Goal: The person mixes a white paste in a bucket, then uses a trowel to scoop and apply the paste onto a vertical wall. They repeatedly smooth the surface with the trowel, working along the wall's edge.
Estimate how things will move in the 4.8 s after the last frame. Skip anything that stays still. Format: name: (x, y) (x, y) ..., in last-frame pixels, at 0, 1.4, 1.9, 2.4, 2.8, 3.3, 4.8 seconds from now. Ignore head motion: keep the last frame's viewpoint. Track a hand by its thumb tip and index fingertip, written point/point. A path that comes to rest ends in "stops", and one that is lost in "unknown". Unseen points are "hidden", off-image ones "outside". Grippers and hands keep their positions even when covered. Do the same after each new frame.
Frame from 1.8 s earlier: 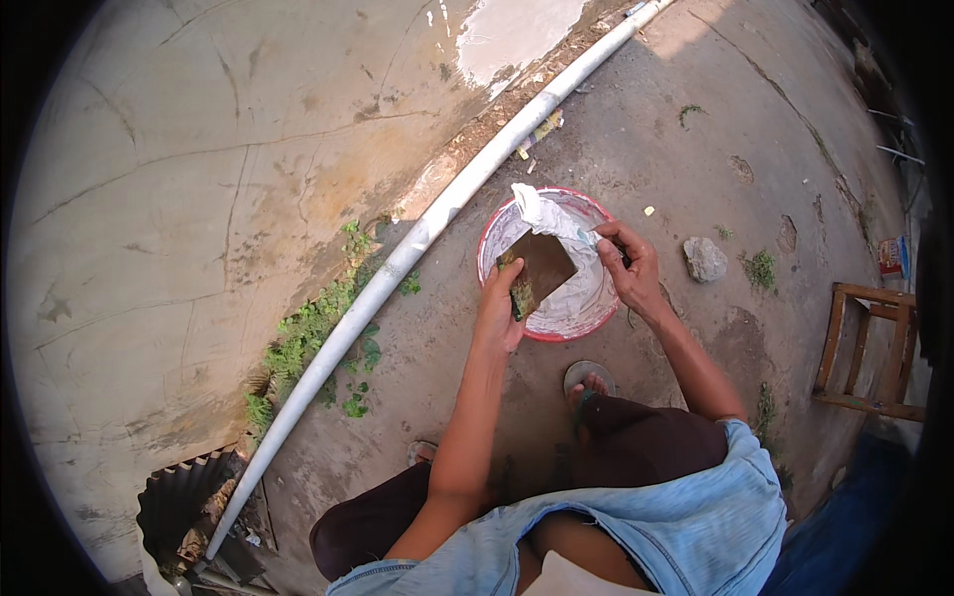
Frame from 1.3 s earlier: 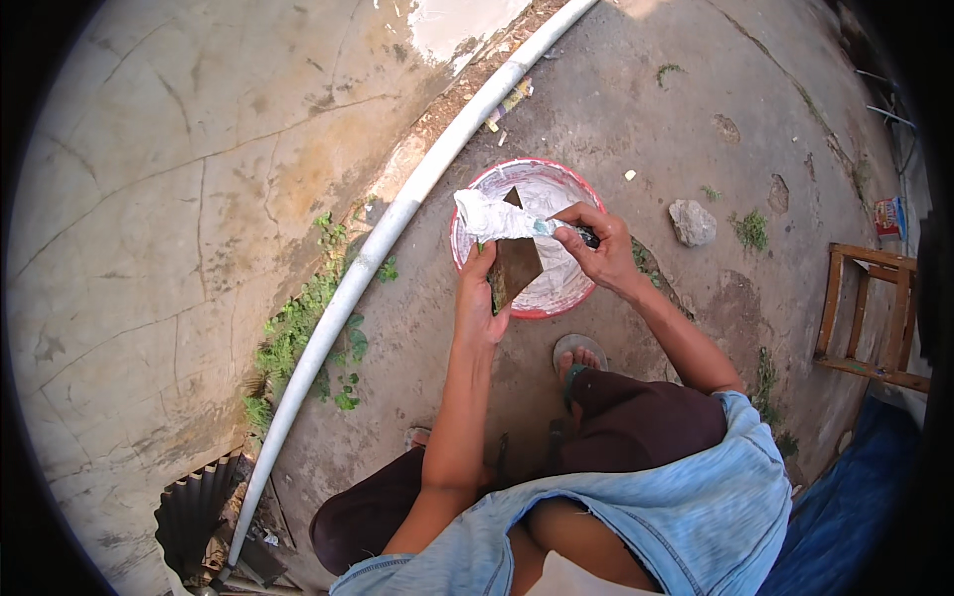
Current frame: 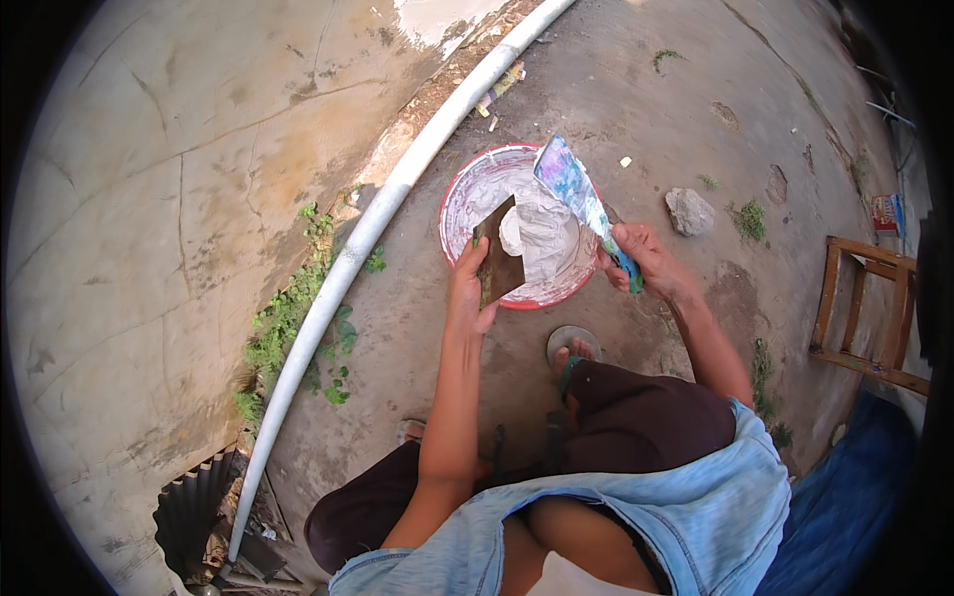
wide rectangular metal scraper trowel: (499, 252) (512, 261) (481, 247) (524, 248) (509, 255) (449, 235) (419, 163)
putty knife with blue-green handle: (584, 206) (564, 257) (572, 286) (584, 208) (537, 236) (577, 268) (683, 226)
left hand: (482, 238)/(496, 228) (497, 243)/(509, 230) (468, 230)/(487, 213) (501, 233)/(511, 226) (492, 234)/(501, 233) (412, 237)/(399, 214) (417, 193)/(404, 176)
right hand: (611, 229)/(603, 264) (595, 265)/(604, 298) (605, 281)/(610, 309) (613, 221)/(584, 261) (565, 265)/(560, 275) (613, 270)/(621, 248) (743, 208)/(719, 201)

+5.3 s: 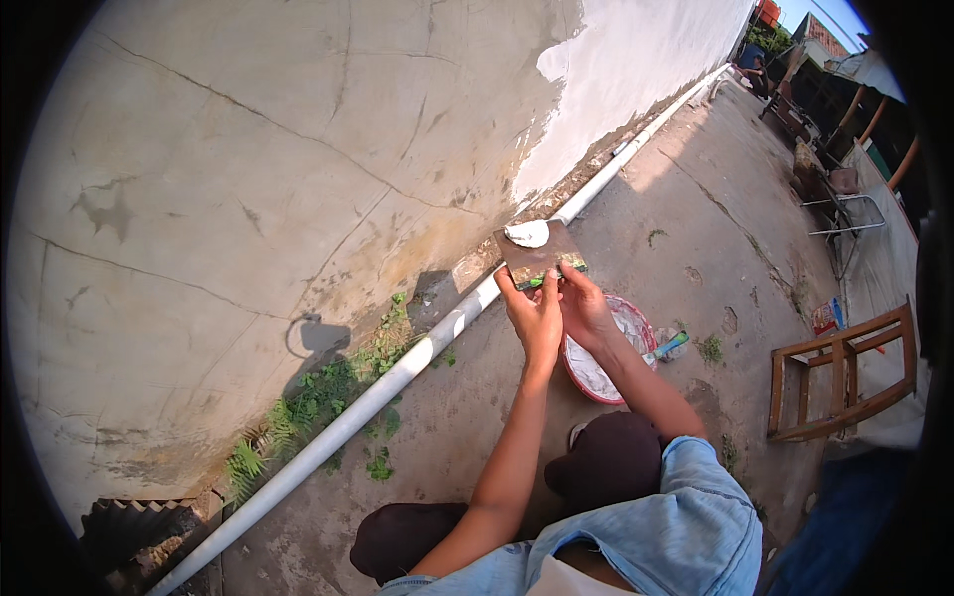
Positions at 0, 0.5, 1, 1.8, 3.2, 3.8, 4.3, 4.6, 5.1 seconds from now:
wide rectangular metal scraper trowel: (540, 252) (596, 147) (576, 4) (587, 22) (588, 33) (609, 34) outside (488, 15) outside
left hand: (553, 271)/(520, 261) (462, 252)/(435, 226) (507, 396)/(499, 355) (450, 414)/(438, 394) (450, 408)/(433, 389) (445, 406)/(428, 386) stops
right hand: (568, 263)/(542, 260) (609, 158)/(600, 154) (562, 23)/(577, 11) (594, 31)/(588, 30) (591, 46)/(590, 39) (609, 40)/(602, 37) (523, 9)/outside (527, 41)/(527, 15) outside

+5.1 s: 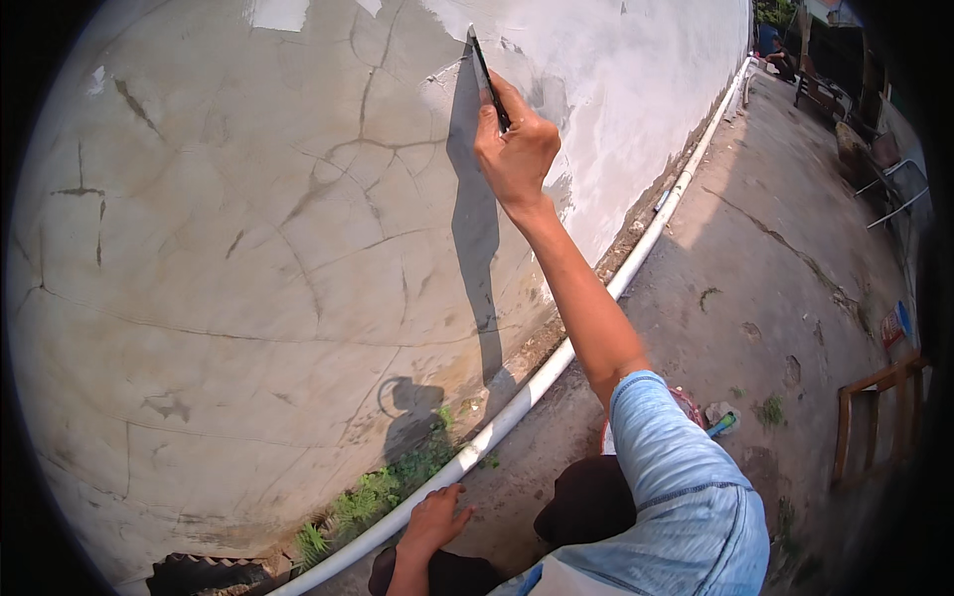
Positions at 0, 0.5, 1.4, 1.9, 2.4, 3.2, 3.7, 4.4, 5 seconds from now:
wide rectangular metal scraper trowel: (486, 77) (578, 106) (494, 172) (574, 178) (428, 303) (395, 297) (504, 154) (546, 92) (429, 61)
right hand: (485, 106)/(486, 79) (579, 118)/(578, 109) (492, 219)/(494, 181) (572, 208)/(573, 189) (477, 310)/(455, 287) (451, 297)/(426, 279) (508, 192)/(509, 165) (555, 104)/(558, 91) (439, 112)/(439, 68)

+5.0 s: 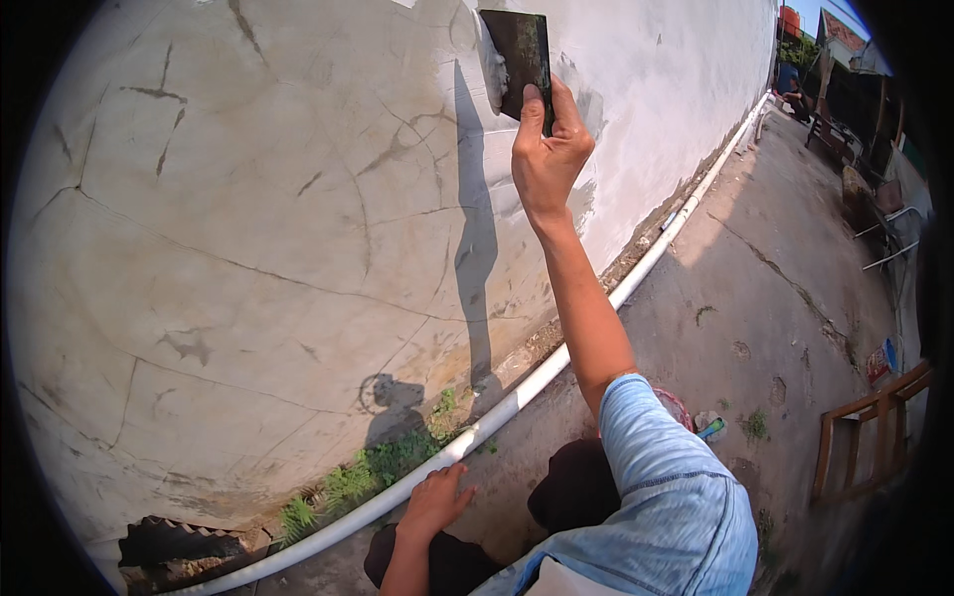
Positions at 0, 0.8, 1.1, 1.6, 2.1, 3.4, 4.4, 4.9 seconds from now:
wide rectangular metal scraper trowel: (517, 61) (585, 61) (540, 31) (568, 31) (478, 22) (499, 7) (258, 107) outside
right hand: (517, 105)/(525, 69) (595, 79)/(597, 62) (539, 58)/(540, 38) (569, 62)/(570, 42) (478, 40)/(481, 14) (478, 28)/(479, 5) (317, 119)/(281, 92) (272, 27)/outside

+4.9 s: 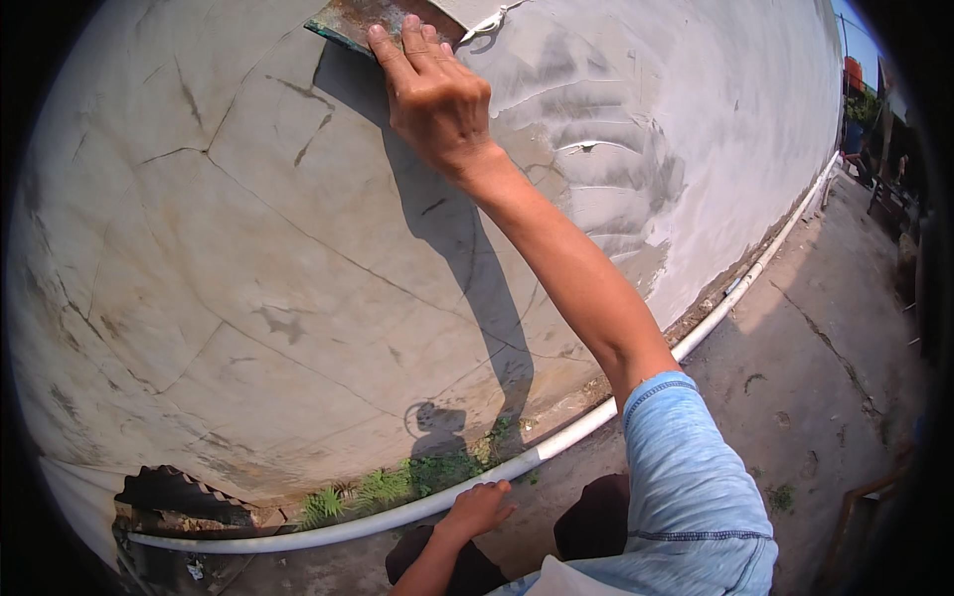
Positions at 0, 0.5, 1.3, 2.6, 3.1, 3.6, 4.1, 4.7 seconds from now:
wide rectangular metal scraper trowel: (373, 24) outside outside outside outside outside (326, 62) outside
right hand: (409, 61)/(387, 28) outside (497, 14)/outside outside outside outside (393, 54)/(344, 52) outside

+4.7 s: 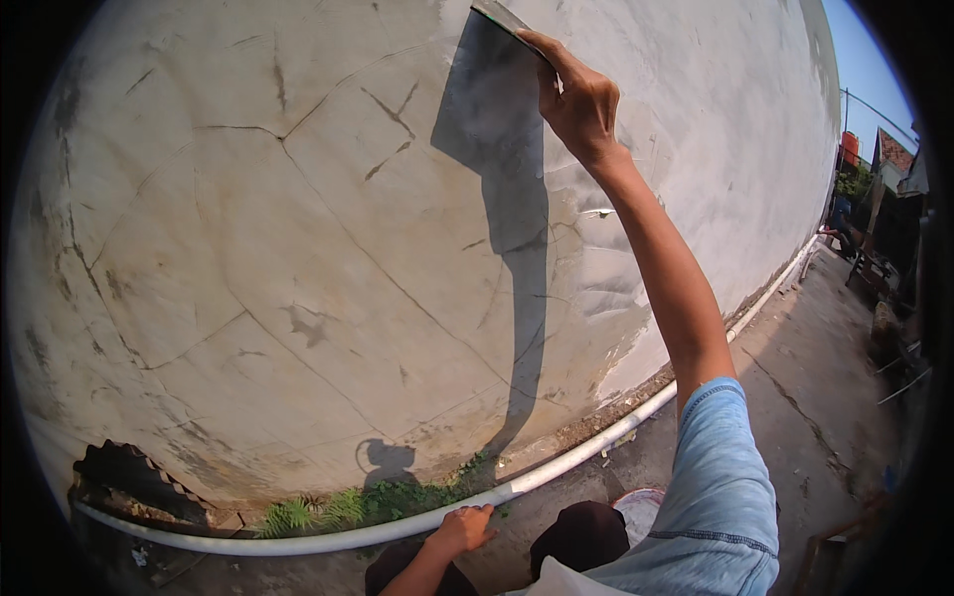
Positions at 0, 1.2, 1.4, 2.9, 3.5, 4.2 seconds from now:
wide rectangular metal scraper trowel: (510, 25) (484, 170) outside outside outside hidden
right hand: (544, 62)/(526, 37) (515, 189)/(509, 162) outside outside outside outside

